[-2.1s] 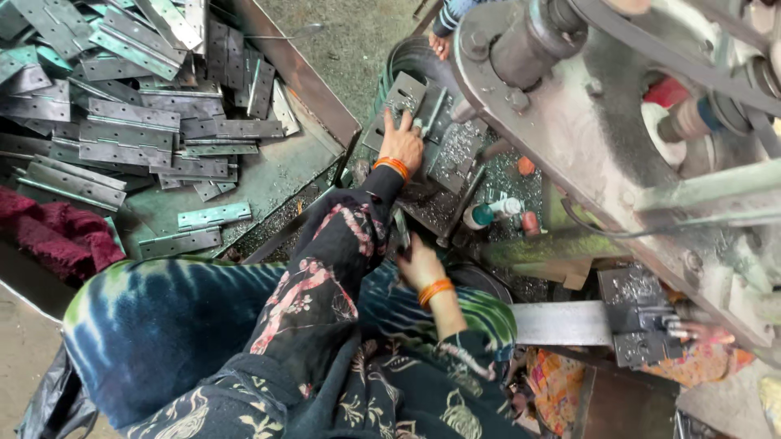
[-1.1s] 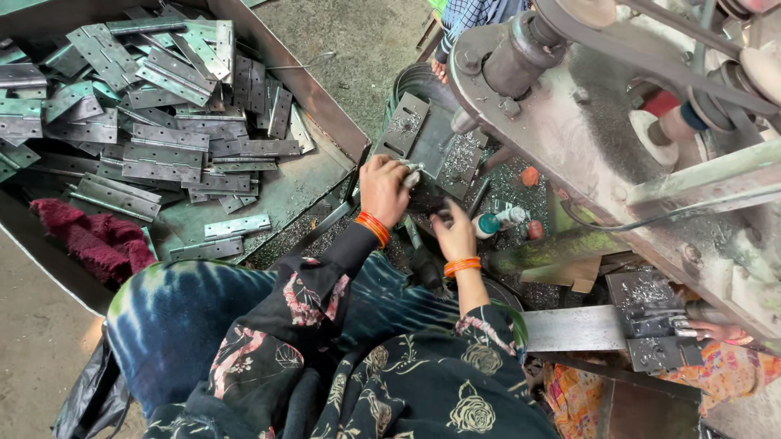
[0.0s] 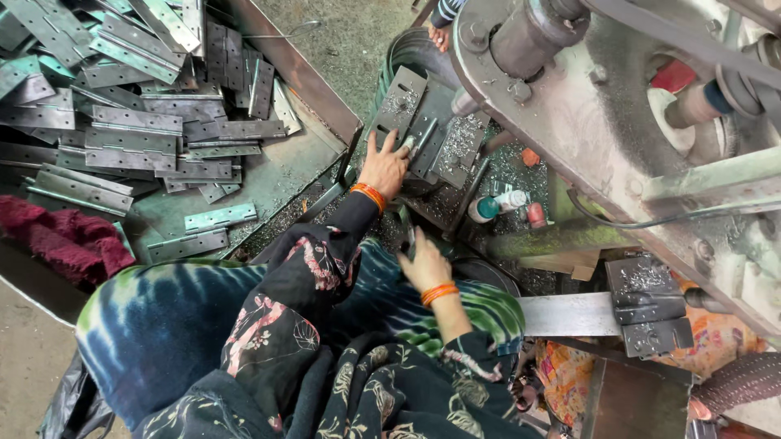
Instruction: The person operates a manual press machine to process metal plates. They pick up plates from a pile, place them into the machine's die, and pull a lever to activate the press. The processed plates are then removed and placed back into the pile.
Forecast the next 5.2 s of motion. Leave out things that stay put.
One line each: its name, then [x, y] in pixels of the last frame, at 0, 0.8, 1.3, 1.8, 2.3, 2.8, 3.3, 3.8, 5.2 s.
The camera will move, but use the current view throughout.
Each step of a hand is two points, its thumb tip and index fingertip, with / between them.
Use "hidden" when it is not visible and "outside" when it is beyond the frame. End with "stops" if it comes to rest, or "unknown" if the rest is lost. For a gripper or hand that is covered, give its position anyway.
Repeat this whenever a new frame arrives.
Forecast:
bent metal press lever: [405, 224] [397, 229] [405, 219] [408, 222] [397, 230] [401, 225] [398, 236] [397, 199] [406, 198]
steel hinge plate: [421, 141] [421, 132] [423, 125] [433, 123] [431, 119] [436, 101] [437, 100] [453, 103] [453, 103]
steel hinge plate: [221, 217] [221, 217] [221, 217] [221, 217] [221, 217] [221, 217] [221, 217] hidden [264, 162]
left hand: [402, 169]/[405, 161] [410, 158]/[407, 142] [410, 156]/[407, 146] [418, 150]/[414, 147] [418, 153]/[415, 142] [419, 136]/[418, 121] [423, 133]/[421, 119] [273, 156]/[271, 142] [259, 173]/[251, 143]
right hand: [401, 258]/[422, 226] [390, 261]/[407, 239] [401, 250]/[416, 226] [403, 253]/[419, 229] [390, 263]/[412, 237] [394, 258]/[413, 235] [384, 266]/[409, 240] [409, 247]/[426, 228] [412, 238]/[429, 221]

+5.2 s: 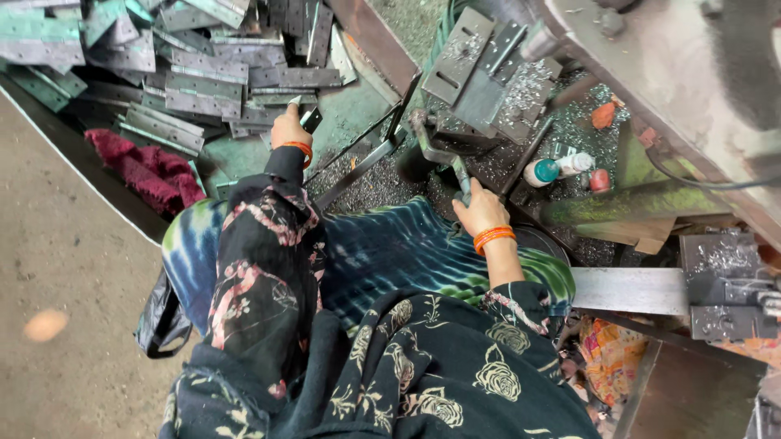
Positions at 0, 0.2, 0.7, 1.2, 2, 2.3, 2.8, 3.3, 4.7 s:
bent metal press lever: [449, 160] [453, 162] [461, 165] [467, 175] [468, 181] [469, 183] [456, 208] [455, 193] [447, 201]
steel hinge plate: [307, 121] [330, 97] [411, 100] [492, 114] [491, 105] [496, 97] [506, 91] [496, 74] [507, 54]
left hand: [302, 132]/[295, 102] [332, 118]/[310, 81] [401, 110]/[388, 84] [486, 122]/[482, 100] [464, 152]/[466, 144] [474, 143]/[471, 141] [477, 143]/[477, 127] [472, 120]/[468, 111] [486, 98]/[487, 81]
right hand: [454, 201]/[472, 184] [455, 200]/[473, 182] [455, 196]/[470, 182] [457, 209]/[474, 185] [456, 220]/[479, 193] [458, 223]/[481, 196] [440, 244]/[464, 220] [450, 235]/[470, 206] [433, 236]/[455, 211]

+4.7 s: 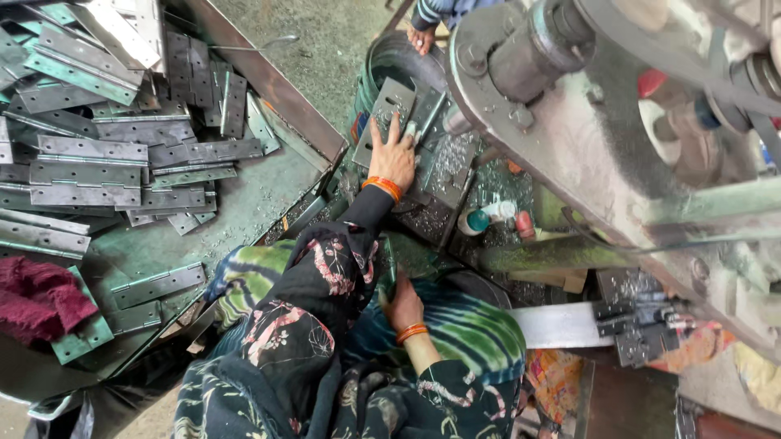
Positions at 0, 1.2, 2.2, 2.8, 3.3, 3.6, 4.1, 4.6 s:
bent metal press lever: [389, 259] [408, 237] [405, 258] [393, 264] [397, 249] [396, 253] [392, 265] [393, 248]
steel hinge plate: [428, 119] [422, 180] [414, 170] [415, 162] [414, 150] [417, 145] [417, 146] [416, 132]
left hand: [414, 152]/[413, 134] [409, 196]/[412, 183] [394, 195]/[401, 172] [395, 190]/[395, 183] [401, 176]/[397, 167] [402, 174]/[398, 164] [405, 178]/[399, 173] [407, 158]/[404, 147]
right hand: [380, 292]/[399, 263] [405, 267]/[419, 248] [408, 219]/[408, 192] [381, 296]/[405, 265] [396, 286]/[412, 253] [392, 287]/[412, 256] [382, 298]/[403, 267] [392, 289]/[409, 254]

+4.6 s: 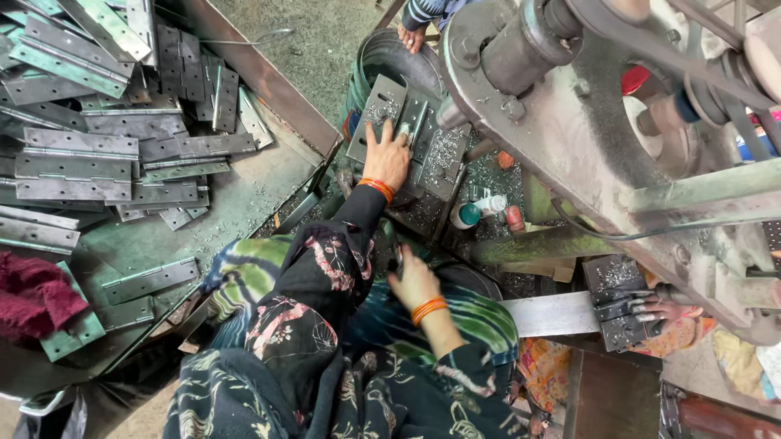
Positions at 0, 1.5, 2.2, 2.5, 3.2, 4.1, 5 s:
bent metal press lever: [392, 239] [388, 204] [391, 204] [392, 205] [399, 225] [391, 247] [394, 232]
steel hinge plate: [417, 126] [427, 102] [427, 102] [427, 102] [427, 102] [427, 102] hidden
steel hinge plate: [150, 280] [150, 280] [167, 229] [188, 209] [415, 157] [409, 141] [406, 136]
left hand: [407, 151]/[405, 140] [233, 219]/[238, 194] [173, 223]/[165, 208] [183, 209]/[179, 183] [397, 169]/[399, 146] [394, 181]/[398, 164] [395, 174]/[391, 171]
right hand: [391, 279]/[408, 245] [407, 242]/[420, 216] [410, 243]/[423, 215] [406, 247]/[419, 219] [395, 260]/[410, 225] [384, 283]/[404, 245] [393, 268]/[408, 240]

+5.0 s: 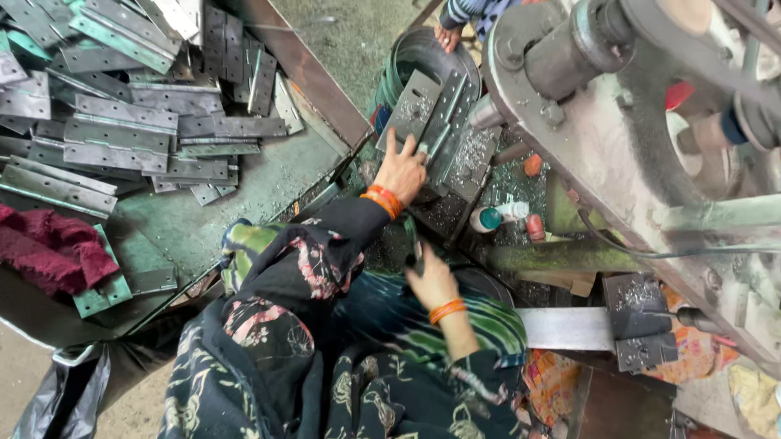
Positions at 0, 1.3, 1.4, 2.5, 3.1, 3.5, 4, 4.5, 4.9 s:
bent metal press lever: [411, 234] [415, 230] [412, 233] [415, 229] [417, 236] [417, 236] [419, 237] [409, 247] [400, 249]
steel hinge plate: [438, 140] [446, 119] [446, 120] [431, 169] [457, 178] [430, 166] [438, 157] [436, 154] [438, 134]
left hand: [418, 176]/[413, 173] [431, 159]/[427, 141] [431, 156]/[429, 138] [411, 195]/[407, 187] [436, 156]/[437, 145] [411, 159]/[419, 136] [414, 180]/[418, 169] [415, 183]/[413, 179] [419, 166]/[418, 159]
right hand: [408, 270]/[424, 243] [409, 266]/[425, 239] [408, 268]/[426, 239] [410, 262]/[429, 232] [464, 202]/[474, 192] [434, 206]/[440, 190] [414, 266]/[436, 236] [403, 278]/[424, 250] [390, 281]/[413, 254]

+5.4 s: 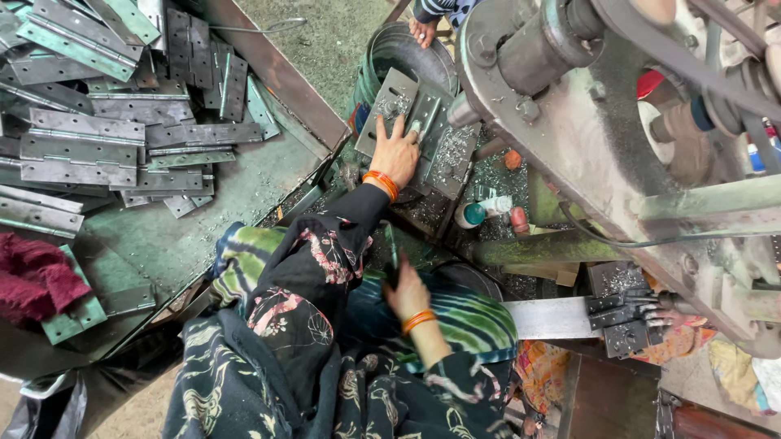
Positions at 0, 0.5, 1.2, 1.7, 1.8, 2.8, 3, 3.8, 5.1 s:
bent metal press lever: [390, 244] [405, 231] [395, 201] [391, 200] [391, 199] [398, 217] [401, 217] [389, 243] [392, 244]
steel hinge plate: [426, 122] [433, 109] [434, 96] [434, 96] [434, 96] [434, 96] [434, 96] [434, 96] hidden
steel hinge plate: [131, 299] [131, 299] [142, 282] [150, 272] [150, 272] [428, 175] [419, 158] [417, 140] [422, 118]
left hand: [413, 150]/[411, 145] [415, 152]/[412, 136] [286, 170]/[280, 149] [183, 248]/[192, 241] [184, 248]/[192, 239] [404, 189]/[422, 179] [381, 185]/[398, 171] [394, 181]/[390, 171] [415, 156]/[413, 138]
right hand: [381, 281]/[403, 247] [404, 267]/[420, 233] [413, 243]/[427, 219] [411, 239]/[424, 213] [410, 239]/[424, 213] [397, 253]/[409, 222] [398, 250]/[412, 220] [379, 276]/[398, 246] [386, 278]/[406, 249]

